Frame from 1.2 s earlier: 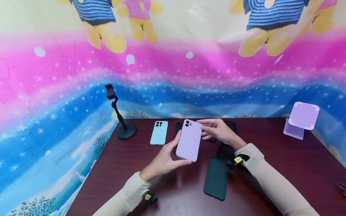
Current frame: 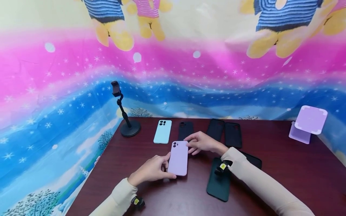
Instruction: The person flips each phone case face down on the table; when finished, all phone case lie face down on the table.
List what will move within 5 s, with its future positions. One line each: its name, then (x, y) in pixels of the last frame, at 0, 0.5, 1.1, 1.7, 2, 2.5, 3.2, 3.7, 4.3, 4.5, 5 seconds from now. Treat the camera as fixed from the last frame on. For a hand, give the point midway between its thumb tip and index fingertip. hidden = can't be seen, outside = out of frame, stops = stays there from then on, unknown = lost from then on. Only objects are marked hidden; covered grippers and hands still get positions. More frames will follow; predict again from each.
lavender phone case: (178, 158) (171, 163) stops
dark green phone case: (219, 179) (219, 179) (219, 179) (219, 179) (219, 179) (220, 180) (217, 176) (215, 148) (211, 140) stops
left hand: (176, 165) (169, 174) (166, 175) (192, 172) (209, 187) (209, 197) (204, 190) (207, 166) (207, 156) stops
right hand: (188, 143) (180, 149) (178, 150) (220, 148) (239, 159) (233, 170) (231, 165) (224, 132) (218, 125) stops

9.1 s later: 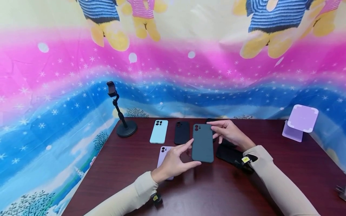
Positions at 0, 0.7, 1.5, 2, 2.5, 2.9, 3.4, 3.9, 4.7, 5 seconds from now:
dark green phone case: (203, 143) (203, 143) (198, 153) (196, 166) stops
left hand: (199, 152) (198, 149) (195, 159) (192, 172) (191, 177) (190, 179) (196, 171) (211, 163) (220, 160) (218, 162)
right hand: (212, 125) (210, 126) (206, 136) (201, 150) (201, 152) (200, 152) (203, 151) (228, 149) (256, 162) (255, 162)

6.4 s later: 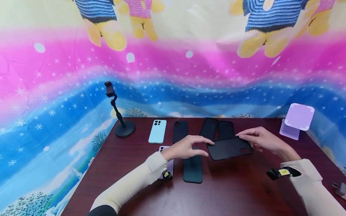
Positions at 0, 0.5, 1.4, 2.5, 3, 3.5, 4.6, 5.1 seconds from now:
black phone case: (230, 148) (229, 151) (224, 138) (226, 142) (227, 141) (224, 143) (220, 142) (222, 147)
left hand: (213, 150) (210, 157) (211, 151) (217, 161) (218, 162) (218, 149) (216, 147) (218, 152)
right hand: (242, 136) (237, 135) (241, 127) (234, 126) (230, 126) (228, 129) (231, 125) (230, 128)

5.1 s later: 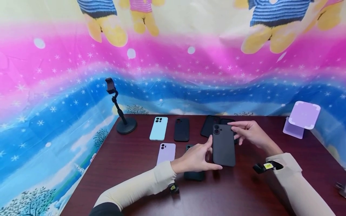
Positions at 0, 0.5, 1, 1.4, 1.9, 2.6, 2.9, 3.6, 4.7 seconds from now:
black phone case: (224, 145) (227, 154) (226, 162) (226, 162) (226, 162) (225, 163) (225, 163) (225, 166) (225, 166)
left hand: (220, 151) (223, 160) (223, 168) (223, 175) (223, 180) (223, 180) (222, 180) (214, 139) (200, 135)
right hand: (232, 126) (235, 136) (233, 145) (231, 147) (228, 148) (228, 149) (227, 150) (228, 137) (220, 121)

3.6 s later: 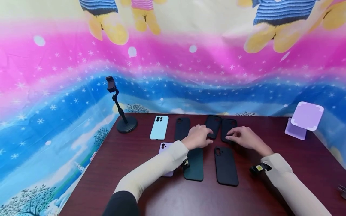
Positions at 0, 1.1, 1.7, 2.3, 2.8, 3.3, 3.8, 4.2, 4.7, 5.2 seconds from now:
black phone case: (212, 126) (210, 127) (213, 124) (219, 141) (223, 148) (225, 147) (227, 148) (228, 148) (228, 145) (225, 142)
left hand: (215, 139) (201, 135) (206, 134) (210, 157) (211, 166) (212, 165) (214, 165) (215, 168) (216, 167) (218, 151)
right hand: (229, 138) (221, 121) (223, 118) (233, 132) (233, 132) (229, 130) (232, 130) (231, 130) (231, 127) (229, 127)

